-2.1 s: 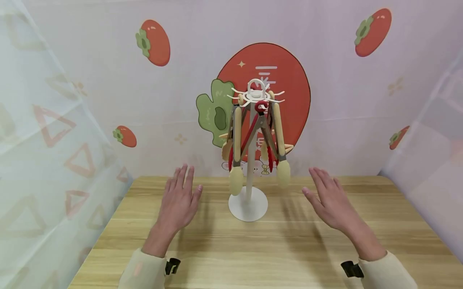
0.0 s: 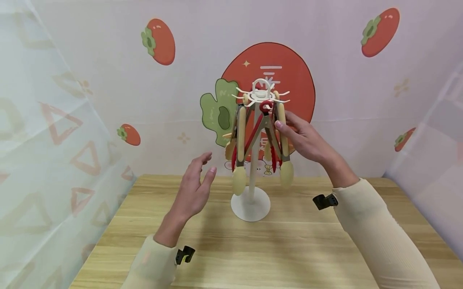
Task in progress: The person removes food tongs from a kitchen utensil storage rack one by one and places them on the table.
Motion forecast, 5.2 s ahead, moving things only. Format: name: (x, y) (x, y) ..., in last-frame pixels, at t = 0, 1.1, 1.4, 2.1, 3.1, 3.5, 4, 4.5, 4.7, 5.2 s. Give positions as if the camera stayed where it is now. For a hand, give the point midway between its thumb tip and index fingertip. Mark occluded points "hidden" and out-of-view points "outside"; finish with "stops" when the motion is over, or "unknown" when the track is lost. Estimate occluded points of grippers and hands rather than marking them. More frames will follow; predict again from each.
cream-colored food tongs: (284, 140) (284, 144) (284, 144) (283, 145) (287, 143) (291, 142) (303, 141) (316, 157) (320, 172) (329, 194)
left hand: (209, 161) (210, 162) (210, 163) (211, 164) (209, 166) (207, 166) (205, 167) (204, 165) (205, 161) (210, 144)
right hand: (272, 119) (272, 121) (273, 120) (273, 120) (275, 115) (278, 115) (294, 110) (305, 132) (307, 145) (312, 167)

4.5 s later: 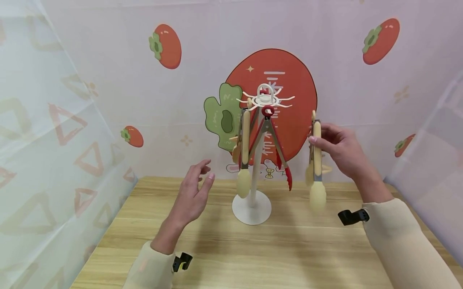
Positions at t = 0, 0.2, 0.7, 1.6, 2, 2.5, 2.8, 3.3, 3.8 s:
cream-colored food tongs: (318, 161) (321, 176) (330, 198) (337, 217) (338, 224) (338, 228) stops
left hand: (208, 167) (209, 163) (215, 146) (226, 130) (233, 126) (241, 121) (244, 121) (247, 123) (249, 124)
right hand: (307, 136) (309, 149) (314, 171) (325, 194) (331, 201) (332, 206) stops

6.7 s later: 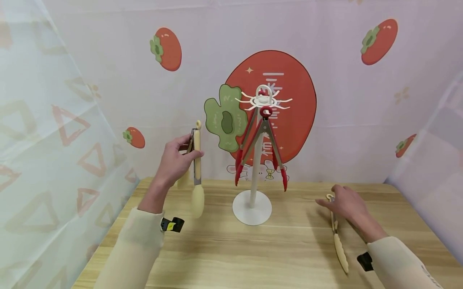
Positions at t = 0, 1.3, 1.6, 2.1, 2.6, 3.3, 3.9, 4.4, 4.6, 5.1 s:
cream-colored food tongs: (196, 169) (177, 210) (176, 214) (176, 219) (176, 223) stops
left hand: (197, 144) (174, 189) (171, 194) (169, 199) (169, 204) (171, 207) (170, 208) (172, 205) (172, 202) (176, 198)
right hand: (323, 198) (302, 179) (301, 177) (300, 176) (302, 176) (303, 172) (296, 163) (275, 156) (268, 154) (258, 141)

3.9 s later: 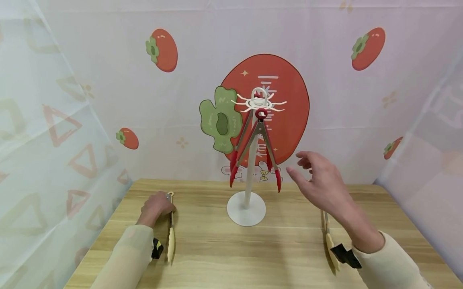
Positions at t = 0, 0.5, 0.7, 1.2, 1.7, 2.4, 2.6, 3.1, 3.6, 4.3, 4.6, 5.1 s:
red food tongs: (258, 142) (258, 142) (258, 142) (258, 142) (254, 143) (259, 146) (263, 146) (273, 148) (274, 147) (286, 148) (289, 154) (295, 177)
left hand: (164, 209) (166, 207) (167, 203) (170, 199) (171, 199) (172, 196) (173, 194) (178, 191) (189, 190) (198, 185) (199, 184) (201, 178)
right hand: (290, 164) (270, 157) (263, 155) (254, 142) (245, 137) (254, 139) (259, 139) (270, 130) (271, 125) (283, 122) (286, 128) (288, 152)

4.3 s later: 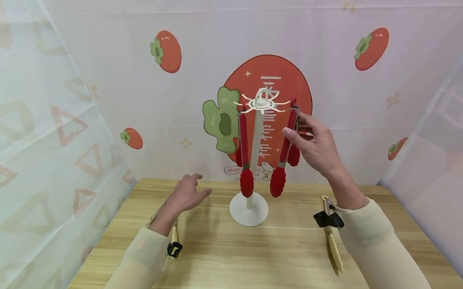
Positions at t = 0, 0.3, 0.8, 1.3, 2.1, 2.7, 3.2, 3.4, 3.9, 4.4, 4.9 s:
red food tongs: (288, 148) (292, 154) (297, 177) (302, 199) (299, 221) (298, 226) stops
left hand: (201, 184) (202, 184) (203, 177) (210, 165) (211, 160) (216, 158) (218, 153) (218, 150) (221, 149) (226, 143) (234, 138)
right hand: (285, 122) (288, 128) (290, 152) (293, 177) (289, 203) (288, 209) (289, 211) (290, 212) (291, 212) (289, 208) (284, 206)

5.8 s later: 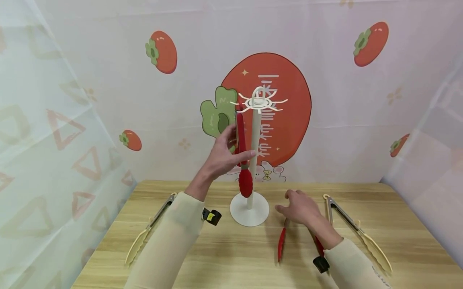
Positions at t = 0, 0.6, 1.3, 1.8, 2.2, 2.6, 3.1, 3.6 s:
red food tongs: (242, 148) (241, 146) (229, 148) (217, 168) (212, 191) (211, 206) (211, 217) (213, 224)
left hand: (246, 136) (244, 135) (232, 136) (218, 154) (214, 177) (210, 193) (211, 207) (213, 214)
right hand: (279, 205) (277, 205) (275, 205) (273, 206) (273, 208) (271, 208) stops

